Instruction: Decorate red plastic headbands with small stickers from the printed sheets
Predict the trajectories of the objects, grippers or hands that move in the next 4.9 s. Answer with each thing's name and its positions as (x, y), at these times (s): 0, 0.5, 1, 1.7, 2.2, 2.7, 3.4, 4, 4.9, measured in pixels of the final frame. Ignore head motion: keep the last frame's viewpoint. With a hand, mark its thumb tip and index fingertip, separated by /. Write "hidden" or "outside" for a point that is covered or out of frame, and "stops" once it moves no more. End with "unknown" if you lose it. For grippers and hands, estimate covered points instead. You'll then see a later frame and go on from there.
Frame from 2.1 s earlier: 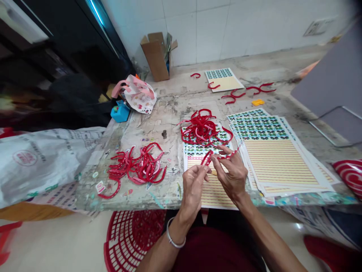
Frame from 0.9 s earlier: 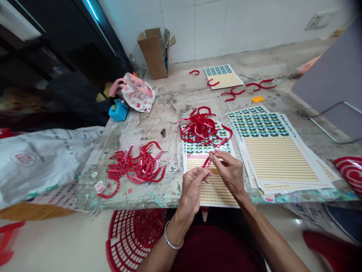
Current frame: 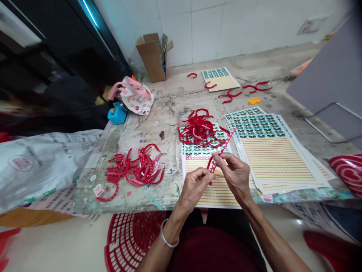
red plastic headband: (210, 161) (210, 161) (207, 161) (211, 166) (211, 167) (209, 162) (209, 168) (213, 178) (168, 158)
red patterned sticker strip: (224, 147) (218, 149) (219, 150) (219, 158) (215, 162) (211, 163) (211, 170) (217, 177) hidden
left hand: (213, 174)/(216, 180) (215, 168)/(215, 174) (213, 172)/(212, 177) (212, 176)/(214, 179) (213, 177)/(216, 176) (210, 180)/(215, 180) (212, 184)/(216, 184) (208, 196)/(214, 201) (171, 168)/(174, 163)
right hand: (216, 159)/(215, 158) (217, 163)/(214, 156) (214, 160)/(213, 159) (214, 167)/(212, 160) (213, 168)/(213, 166) (211, 174)/(212, 153) (209, 180)/(208, 163) (211, 189)/(211, 174) (201, 151)/(200, 147)

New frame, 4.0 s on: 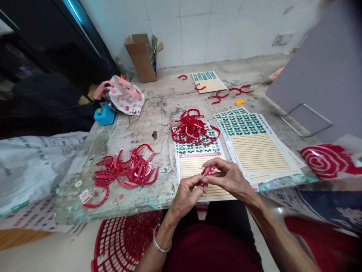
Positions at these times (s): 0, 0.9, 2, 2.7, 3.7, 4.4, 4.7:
red plastic headband: (208, 171) (163, 157) (163, 162) hidden hidden hidden hidden
red plastic headband: hidden hidden (196, 152) (177, 147) (178, 148) stops
red patterned sticker strip: hidden hidden hidden (195, 146) (195, 146) (198, 145) (197, 129)
small yellow craft knife: hidden hidden (206, 166) (193, 157) (182, 154) (183, 153) (187, 151)
left hand: (203, 189)/(209, 193) (165, 167)/(168, 162) (193, 157)/(196, 158) (175, 154)/(177, 155) stops
right hand: (206, 181)/(205, 168) (194, 148)/(193, 145) (204, 143)/(204, 152) (198, 160)/(196, 161) (184, 153)/(185, 155) (182, 155)/(185, 156) (212, 130)/(213, 133)

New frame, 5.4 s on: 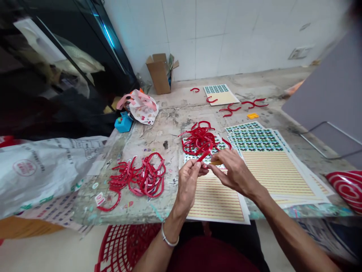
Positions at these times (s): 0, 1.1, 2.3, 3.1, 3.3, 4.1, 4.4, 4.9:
red plastic headband: (203, 156) (203, 160) (208, 164) (209, 164) (209, 164) (207, 162) (208, 164) (207, 166)
red patterned sticker strip: (208, 165) (213, 166) (214, 160) (215, 159) (215, 158) (235, 163) (233, 158) (226, 154)
small yellow craft knife: (217, 162) (218, 186) stops
left hand: (202, 162)/(205, 164) (202, 169)/(204, 169) (211, 173)/(214, 175) (211, 173)/(214, 173) (210, 172)/(214, 173) (210, 173)/(213, 179) stops
right hand: (210, 166)/(212, 165) (218, 168)/(221, 172) (214, 166)/(214, 166) (213, 165)/(214, 167) (213, 165)/(215, 168) (217, 168)/(212, 163) (217, 166)/(212, 164) (217, 165)/(212, 164)

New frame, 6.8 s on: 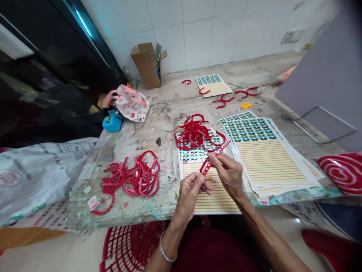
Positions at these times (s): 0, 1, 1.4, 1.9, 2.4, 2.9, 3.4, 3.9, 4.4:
red plastic headband: (204, 165) (204, 165) (206, 167) (207, 164) (207, 164) (207, 167) (207, 169) (207, 164) (212, 167)
red patterned sticker strip: (219, 151) (215, 152) (216, 153) (221, 149) (220, 159) (218, 152) (217, 156) (217, 156) (214, 162)
left hand: (205, 176)/(209, 180) (207, 173)/(209, 181) (206, 172)/(210, 180) (211, 176)/(212, 177) (210, 177)/(212, 178) (207, 175)/(211, 184) (211, 175)/(212, 184) (210, 177)/(214, 180) (210, 182)/(214, 187)
right hand: (212, 159)/(208, 160) (207, 166)/(205, 161) (210, 161)/(206, 160) (214, 161)/(210, 161) (216, 166)/(212, 164) (212, 165)/(208, 163) (211, 170)/(205, 165) (210, 173)/(210, 158) (210, 176)/(206, 160)

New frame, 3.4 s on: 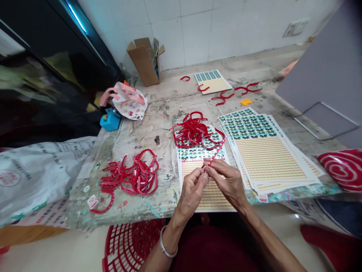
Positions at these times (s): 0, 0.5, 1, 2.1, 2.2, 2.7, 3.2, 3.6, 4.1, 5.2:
red plastic headband: (204, 168) (204, 163) (210, 166) (216, 167) (217, 168) (217, 174) (218, 179) (216, 181) (170, 169) (163, 177)
red patterned sticker strip: (215, 155) (215, 155) (212, 161) (218, 165) (218, 166) (218, 173) (219, 177) (217, 179) hidden hidden
small yellow craft knife: (212, 179) (212, 179) (212, 179) (212, 179) (212, 179) (212, 179) (212, 179) (212, 179) (203, 174) (210, 162)
left hand: (209, 174)/(210, 183) (208, 176)/(211, 178) (208, 181)/(212, 186) (211, 183)/(217, 186) (212, 184)/(218, 184) (214, 186)/(219, 185) (214, 190)/(219, 191) (212, 191)/(218, 191) (172, 174)/(175, 172) (195, 152)/(197, 153)
right hand: (209, 169)/(203, 164) (208, 172)/(208, 156) (207, 175)/(204, 159) (210, 175)/(206, 161) (211, 175)/(206, 162) (212, 180)/(207, 166) (214, 180)/(209, 168) (215, 179)/(211, 171) (208, 172)/(205, 168) (202, 162)/(203, 156)

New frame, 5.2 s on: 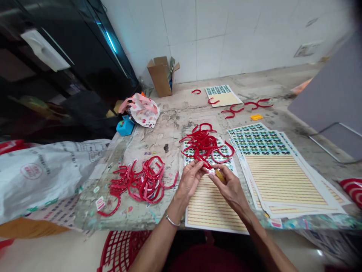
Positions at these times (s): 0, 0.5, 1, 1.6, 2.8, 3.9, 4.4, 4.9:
red plastic headband: (207, 165) (221, 171) (224, 185) (190, 163) (189, 164) (201, 159) (199, 157) (202, 164)
red patterned sticker strip: hidden hidden hidden (224, 173) (224, 173) (211, 171) (215, 165) (219, 163)
small yellow craft knife: (219, 175) (238, 164) (236, 176) hidden (198, 165) (220, 168) (213, 191) (217, 195)
left hand: (204, 163)/(206, 165) (202, 169)/(205, 165) (212, 187)/(216, 190) (188, 171)/(190, 172) (188, 170)/(189, 171) (202, 172)/(205, 172) (200, 168)/(201, 168) (205, 176)/(206, 176)
right hand: (211, 175)/(212, 168) (231, 163)/(234, 172) (231, 170)/(231, 177) (198, 169)/(196, 172) (194, 166)/(197, 166) (211, 171)/(220, 165) (211, 187)/(208, 181) (221, 172)/(220, 173)

